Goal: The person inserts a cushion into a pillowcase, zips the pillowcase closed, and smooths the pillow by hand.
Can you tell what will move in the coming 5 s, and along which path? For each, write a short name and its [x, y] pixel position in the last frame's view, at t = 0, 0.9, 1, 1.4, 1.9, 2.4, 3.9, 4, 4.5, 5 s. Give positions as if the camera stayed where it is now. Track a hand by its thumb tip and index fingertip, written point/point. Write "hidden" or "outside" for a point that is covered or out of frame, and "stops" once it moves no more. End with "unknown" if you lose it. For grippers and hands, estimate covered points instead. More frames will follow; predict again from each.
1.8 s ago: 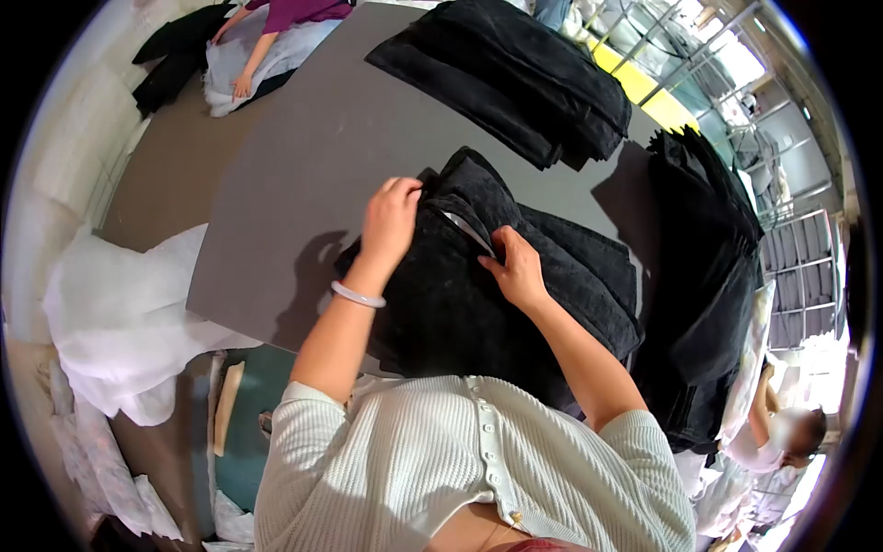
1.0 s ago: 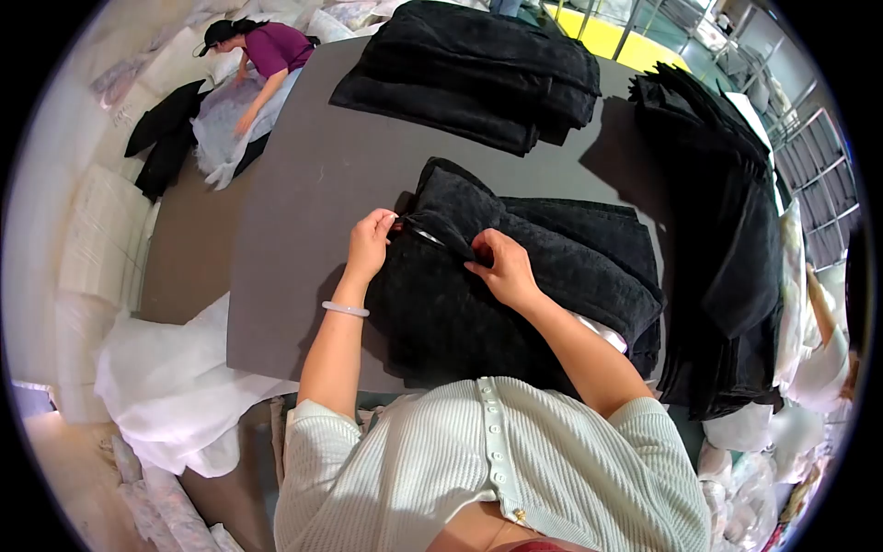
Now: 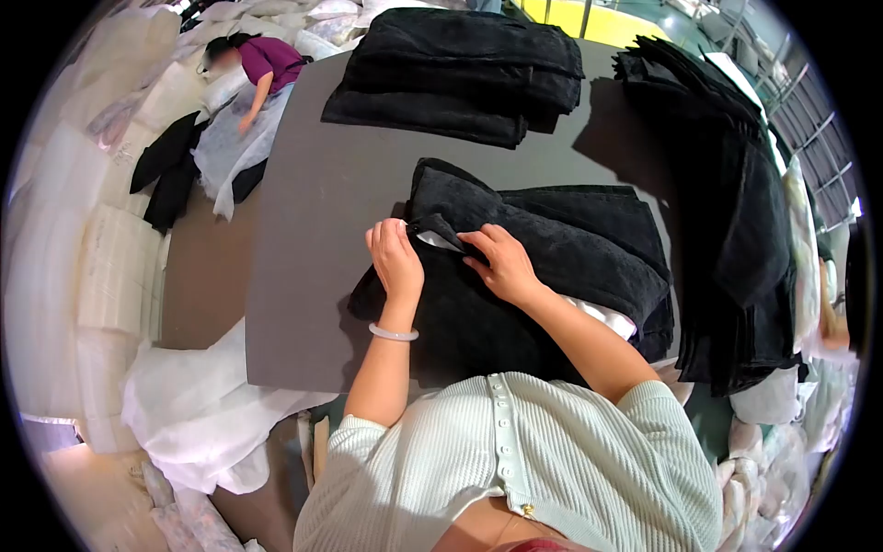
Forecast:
black plush pillowcase with cushion inside: [504, 282] [499, 285] [497, 284] [491, 282] [483, 281] [459, 290] [544, 285] [539, 285] [554, 285] [559, 289]
left hand: [399, 222]/[400, 224] [387, 225]/[389, 233] [388, 224]/[389, 233] [408, 227]/[401, 235] [393, 227]/[395, 240] [394, 236]/[392, 219] [528, 257]/[524, 257] [515, 248]/[511, 253] [553, 267]/[546, 268] [553, 266]/[548, 264]
right hand: [470, 262]/[463, 238] [438, 258]/[437, 246] [433, 264]/[435, 252] [437, 258]/[445, 252] [429, 253]/[434, 239] [406, 235]/[409, 228] [547, 308]/[554, 294] [541, 309]/[552, 300] [551, 322]/[564, 299] [578, 323]/[590, 312]

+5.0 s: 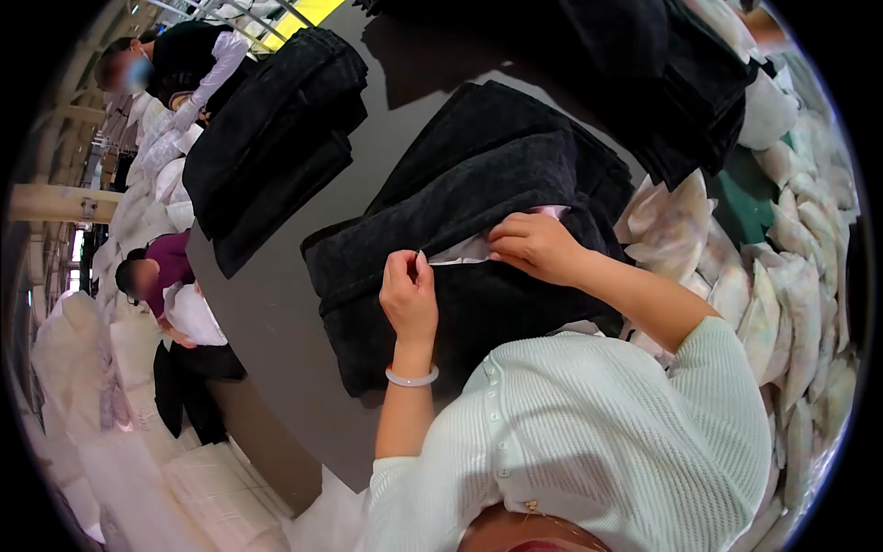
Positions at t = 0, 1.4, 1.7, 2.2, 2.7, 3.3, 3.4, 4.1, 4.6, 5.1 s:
black plush pillowcase with cushion inside: [448, 262] [443, 258] [433, 264] [379, 302] [375, 296] [379, 282] [384, 278] [419, 241] [412, 242] [407, 245]
left hand: [422, 253]/[416, 256] [440, 245]/[412, 254] [390, 279]/[386, 277] [342, 319]/[336, 310] [396, 276]/[397, 271] [431, 238]/[433, 232] [432, 233]/[435, 227] [480, 201]/[478, 194] [470, 193]/[470, 184] [463, 195]/[460, 194]
right hand: [496, 268]/[501, 246] [498, 218]/[505, 210] [469, 243]/[474, 234] [408, 265]/[409, 256] [413, 257]/[415, 247] [448, 232]/[448, 215] [453, 229]/[452, 206] [485, 207]/[485, 191] [482, 192]/[483, 191] [482, 190]/[484, 191]

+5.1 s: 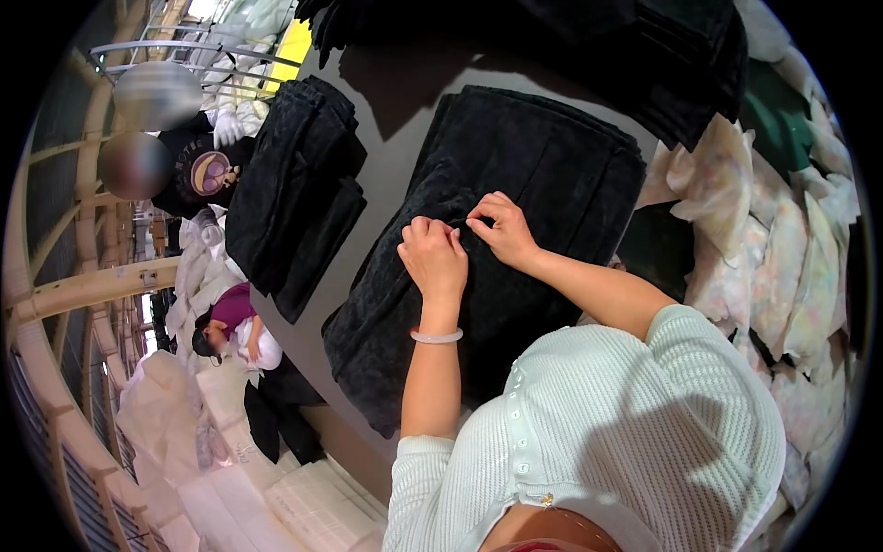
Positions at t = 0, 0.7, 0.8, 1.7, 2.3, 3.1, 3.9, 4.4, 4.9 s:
black plush pillowcase with cushion inside: [414, 293] [416, 303] [416, 304] [410, 335] [373, 322] [431, 327] [450, 311] [449, 300] [451, 289]
left hand: [454, 232]/[450, 233] [414, 271]/[404, 254] [424, 274]/[408, 257] [357, 378]/[339, 375] [326, 407]/[339, 390] [403, 429]/[422, 423] [341, 396]/[362, 395] [351, 381]/[361, 380] [348, 382]/[359, 380]
right hand: [472, 221]/[475, 221] [462, 238]/[464, 223] [461, 241]/[461, 221] [436, 262]/[414, 233] [434, 222]/[428, 187] [499, 200]/[510, 189] [443, 143]/[457, 138] [418, 159]/[432, 165] [406, 152]/[423, 156]

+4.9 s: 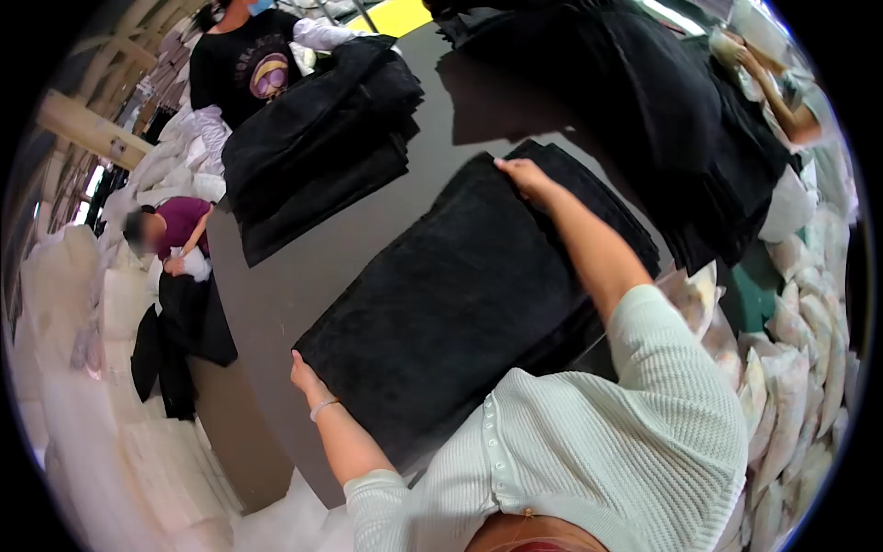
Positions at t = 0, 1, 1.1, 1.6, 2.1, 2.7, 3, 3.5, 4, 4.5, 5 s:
left hand: [290, 352]/[300, 355] [497, 142]/[480, 146] [484, 130]/[462, 110] [349, 331]/[326, 318] [405, 339]/[370, 322] [397, 317]/[381, 297] [413, 336]/[387, 312] [399, 336]/[377, 310] [400, 314]/[372, 280] [415, 337]/[386, 302] [418, 372]/[395, 328]
right hand: [494, 163]/[499, 175] [606, 260]/[607, 252] [645, 226]/[652, 200] [480, 253]/[470, 217] [446, 329]/[421, 296] [431, 328]/[409, 296] [446, 350]/[420, 316] [448, 335]/[418, 298] [429, 308]/[397, 277] [452, 334]/[414, 302] [477, 334]/[434, 310]

